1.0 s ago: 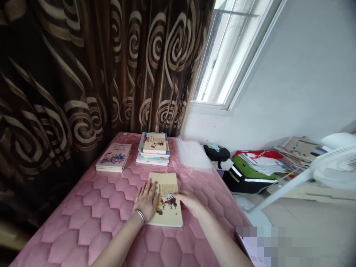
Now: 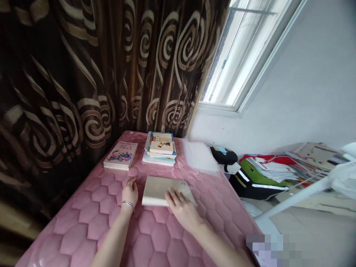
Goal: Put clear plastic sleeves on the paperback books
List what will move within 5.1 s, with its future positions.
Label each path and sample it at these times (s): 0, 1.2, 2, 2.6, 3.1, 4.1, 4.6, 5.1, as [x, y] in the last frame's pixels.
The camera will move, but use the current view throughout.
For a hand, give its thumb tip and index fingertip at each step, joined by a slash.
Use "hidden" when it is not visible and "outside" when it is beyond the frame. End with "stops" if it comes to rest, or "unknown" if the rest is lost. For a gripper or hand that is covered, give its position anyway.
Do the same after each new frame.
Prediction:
cream-yellow paperback book: [168, 192] [167, 201] [167, 201] [167, 201] [167, 200] [168, 199] stops
left hand: [133, 182]/[138, 178] [153, 184]/[156, 184] [155, 170]/[154, 174] stops
right hand: [176, 202]/[166, 194] [176, 215]/[169, 215] [177, 161]/[174, 159] [174, 219]/[166, 208] [172, 218]/[167, 211] [176, 184]/[168, 178] [158, 186]/[156, 178] [159, 188]/[158, 179]

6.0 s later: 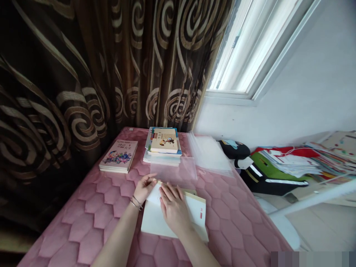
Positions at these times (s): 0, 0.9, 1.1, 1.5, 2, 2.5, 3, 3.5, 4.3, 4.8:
right hand: [161, 199]/[157, 188] [189, 186]/[187, 178] unknown

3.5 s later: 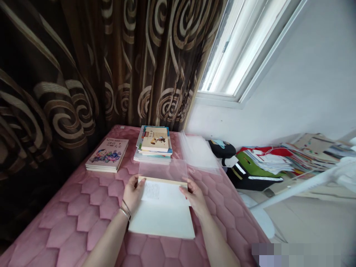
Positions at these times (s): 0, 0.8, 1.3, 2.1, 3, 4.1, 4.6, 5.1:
left hand: [146, 180]/[143, 178] [148, 182]/[143, 176] [147, 182]/[143, 177] [147, 182]/[143, 178] [146, 180]/[143, 177] [143, 179]/[138, 187] stops
right hand: [180, 187]/[181, 178] [180, 186]/[180, 179] [181, 187]/[181, 190] [186, 185]/[190, 190] [182, 185]/[183, 193] stops

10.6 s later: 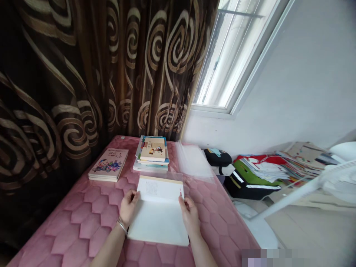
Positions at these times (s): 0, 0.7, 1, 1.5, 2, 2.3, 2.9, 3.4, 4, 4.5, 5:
left hand: [140, 192]/[137, 198] [140, 191]/[137, 197] [140, 191]/[137, 197] [139, 191]/[137, 197] [140, 191]/[138, 196] [139, 192]/[137, 198] [140, 192]/[137, 197] [139, 192]/[136, 197] [140, 191]/[135, 197] [141, 192]/[135, 200] [142, 192]/[139, 187]

